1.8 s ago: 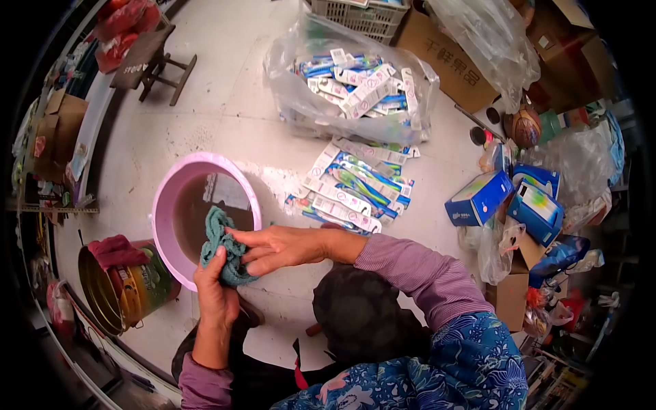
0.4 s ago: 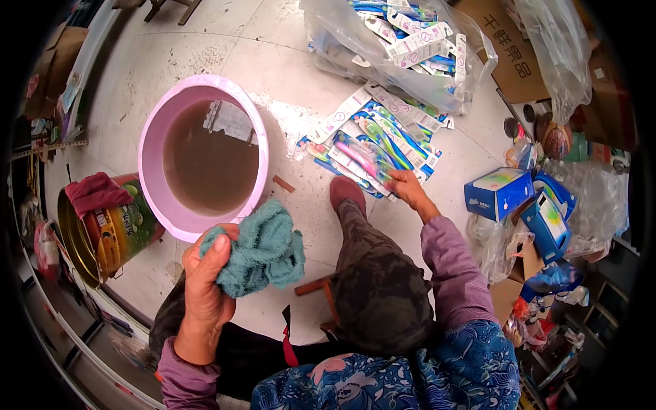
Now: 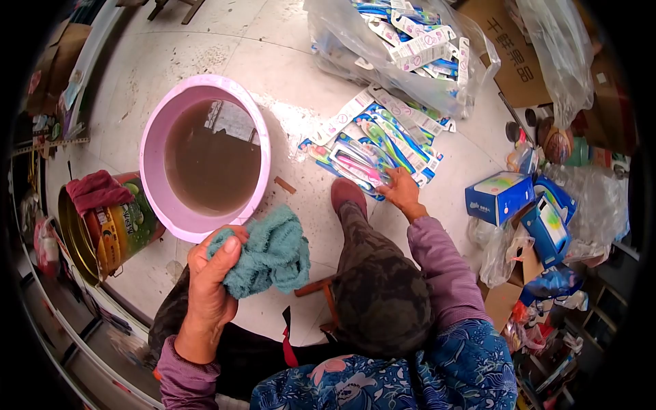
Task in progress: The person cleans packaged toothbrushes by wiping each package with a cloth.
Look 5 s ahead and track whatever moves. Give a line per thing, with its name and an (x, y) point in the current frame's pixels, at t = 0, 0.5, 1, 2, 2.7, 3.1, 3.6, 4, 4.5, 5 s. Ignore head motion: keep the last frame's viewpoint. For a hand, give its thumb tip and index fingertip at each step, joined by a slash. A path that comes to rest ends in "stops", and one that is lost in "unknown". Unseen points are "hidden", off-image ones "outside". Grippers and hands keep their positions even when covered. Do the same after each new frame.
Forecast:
teal cleaning cloth: (265, 253) (265, 262) (278, 278) (181, 268) (186, 236) (240, 211) (153, 230) (157, 289) (175, 198) (177, 199)
pink toothbrush package: (359, 165) (356, 157) (359, 137) (117, 239) (117, 246) (127, 244) (225, 296) (187, 242) (234, 264) (213, 305)
left hand: (231, 241)/(246, 238) (236, 237)/(250, 232) (267, 262)/(264, 233) (144, 236)/(159, 211) (97, 240)/(126, 207) (131, 257)/(149, 226) (242, 308)/(252, 275) (217, 282)/(223, 263) (261, 296)/(265, 290) (227, 319)/(244, 299)
right hand: (379, 189)/(386, 171) (376, 187)/(383, 170) (370, 171)/(381, 161) (166, 295)/(140, 252) (179, 234)/(191, 221) (215, 95)/(238, 69) (178, 238)/(148, 225) (195, 298)/(153, 295) (214, 204)/(176, 203) (212, 198)/(164, 190)

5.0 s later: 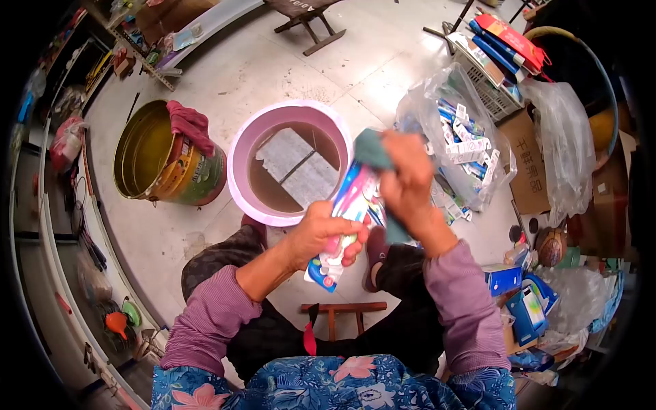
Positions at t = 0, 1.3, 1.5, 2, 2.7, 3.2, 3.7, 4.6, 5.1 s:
teal cleaning cloth: (373, 152) (367, 142) (328, 182) (401, 133) (352, 241) (361, 201) (354, 203) (372, 147) (382, 194)
blue toothbrush package: hidden (347, 210) (349, 175) (361, 206) (330, 246) (340, 183) (306, 163) (347, 222) (346, 199)
left hand: (361, 224)/(369, 222) (361, 240)/(361, 219) (357, 233)/(357, 213) (356, 252)/(361, 228) (281, 229)/(297, 224) (317, 173)/(294, 138) (326, 177)/(327, 177) (355, 242)/(351, 232) (360, 216)/(359, 207)
right hand: (387, 161)/(379, 143) (380, 145)/(368, 129) (346, 190)/(340, 176) (410, 135)/(413, 132) (357, 271)/(344, 246) (338, 219)/(337, 212) (339, 194)/(341, 201) (379, 155)/(376, 140) (373, 153)/(361, 156)

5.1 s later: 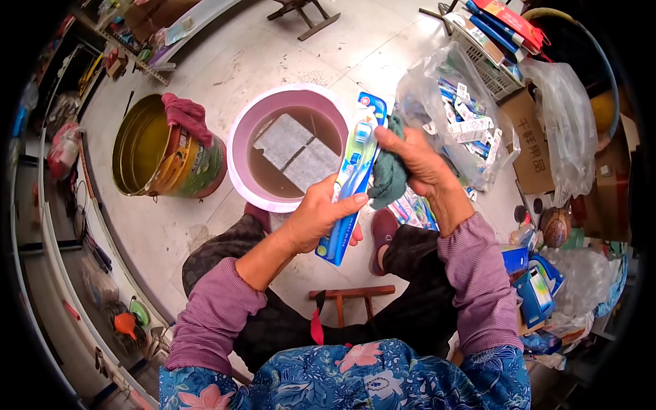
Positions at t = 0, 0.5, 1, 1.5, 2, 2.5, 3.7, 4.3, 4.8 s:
teal cleaning cloth: (388, 172) (392, 171) (400, 167) (414, 163) (421, 158) (399, 165) (346, 142) (354, 132) (447, 147)
pink toothbrush package: hidden (376, 150) (370, 173) (377, 172) (386, 165) (368, 177) (367, 209) (367, 210) (376, 208)
blue toothbrush package: (352, 178) (346, 172) (348, 176) (336, 161) (345, 167) (348, 172) (346, 196) (349, 195) (366, 194)
left hand: (367, 195)/(365, 187) (367, 190)/(356, 169) (355, 207)/(348, 164) (334, 172)/(346, 156) (338, 172)/(354, 163) (363, 201)/(363, 167) (366, 222)/(367, 208) (366, 219)/(367, 204) (329, 224)/(336, 205)
right hand: (378, 130)/(365, 134) (376, 134)/(370, 132) (384, 133)/(379, 130) (401, 127)/(396, 125) (404, 128)/(401, 125) (383, 130)/(377, 126) (365, 158)/(360, 143) (366, 149)/(362, 139) (445, 114)/(443, 124)

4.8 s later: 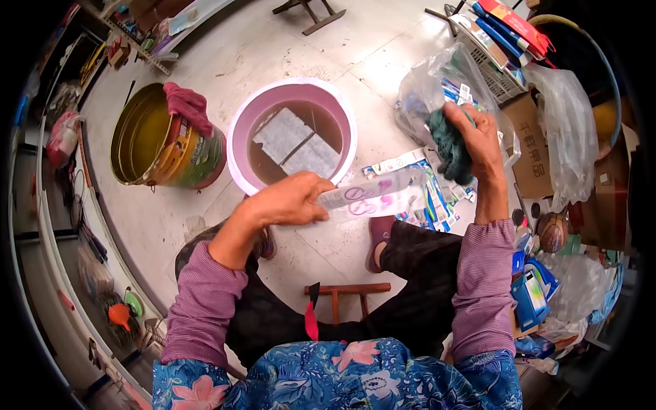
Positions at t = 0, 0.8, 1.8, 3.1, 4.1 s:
teal cleaning cloth: (450, 146) (379, 254) (390, 188) (470, 134) hidden
pink toothbrush package: (377, 203) hidden (346, 203) (346, 203) hidden
blue toothbrush package: (367, 189) (339, 247) (326, 161) (463, 98) hidden
left hand: (329, 217)/(336, 199) (304, 244)/(318, 232) (343, 175)/(346, 169) (342, 167)/(342, 164) (251, 143)/(269, 140)
right hand: (449, 113)/(446, 123) (350, 260)/(356, 255) (372, 146)/(376, 165) (486, 95)/(467, 102) (342, 213)/(343, 213)

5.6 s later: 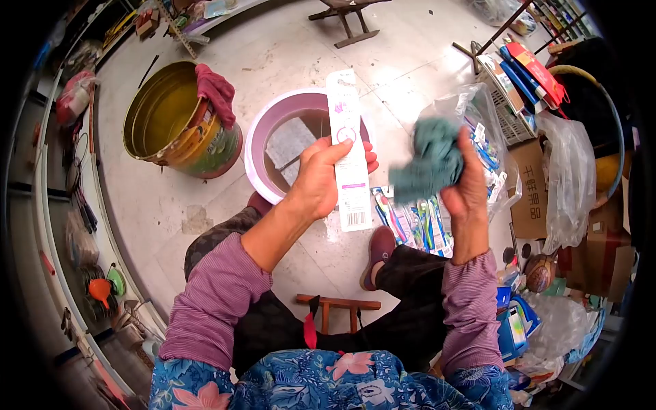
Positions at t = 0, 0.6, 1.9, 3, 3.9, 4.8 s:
teal cleaning cloth: (429, 161) (399, 211) (441, 153) (376, 184) (439, 186) (434, 254)
pink toothbrush package: (350, 150) (334, 146) (357, 178) (333, 155) (452, 137) (485, 171)
left hand: (349, 140)/(360, 137) (326, 122)/(347, 127) (363, 160)/(385, 176) (336, 130)/(360, 136) (355, 134)/(375, 143) (377, 163)/(384, 172)
right hand: (461, 128)/(437, 125) (402, 204)/(397, 185) (468, 137)/(467, 124) (376, 208)/(373, 190) (463, 146)/(452, 148) (439, 240)/(439, 234)

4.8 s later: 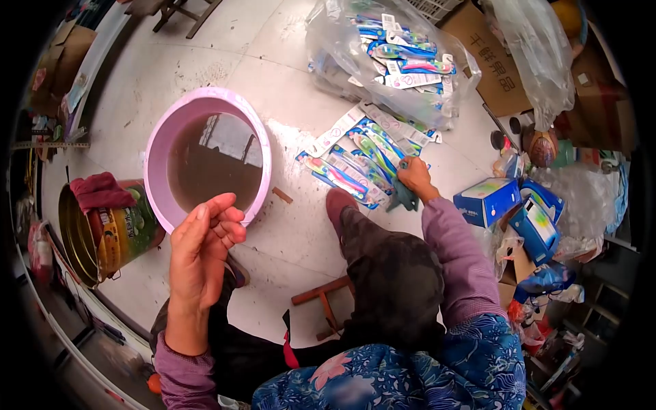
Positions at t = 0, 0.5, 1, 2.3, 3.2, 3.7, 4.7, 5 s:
teal cleaning cloth: (404, 192) (394, 189) (384, 166) (183, 279) (221, 316) (189, 197) (249, 205) (268, 183)
green toothbrush package: (388, 148) (384, 145) (374, 85) (178, 209) (159, 206) (227, 286) (228, 231) (231, 228)
left hand: (198, 206)/(228, 196) (215, 204)/(242, 200) (252, 219)/(266, 200) (145, 204)/(174, 186) (126, 204)/(154, 186) (240, 303)/(251, 255) (253, 267)/(209, 203) (232, 292)/(261, 251)
right hand: (402, 174)/(399, 165) (398, 166)/(398, 163) (383, 131)/(382, 125) (201, 281)/(159, 273) (252, 329)/(222, 328) (213, 195)/(169, 184) (209, 169)/(223, 159) (235, 137)/(222, 123)

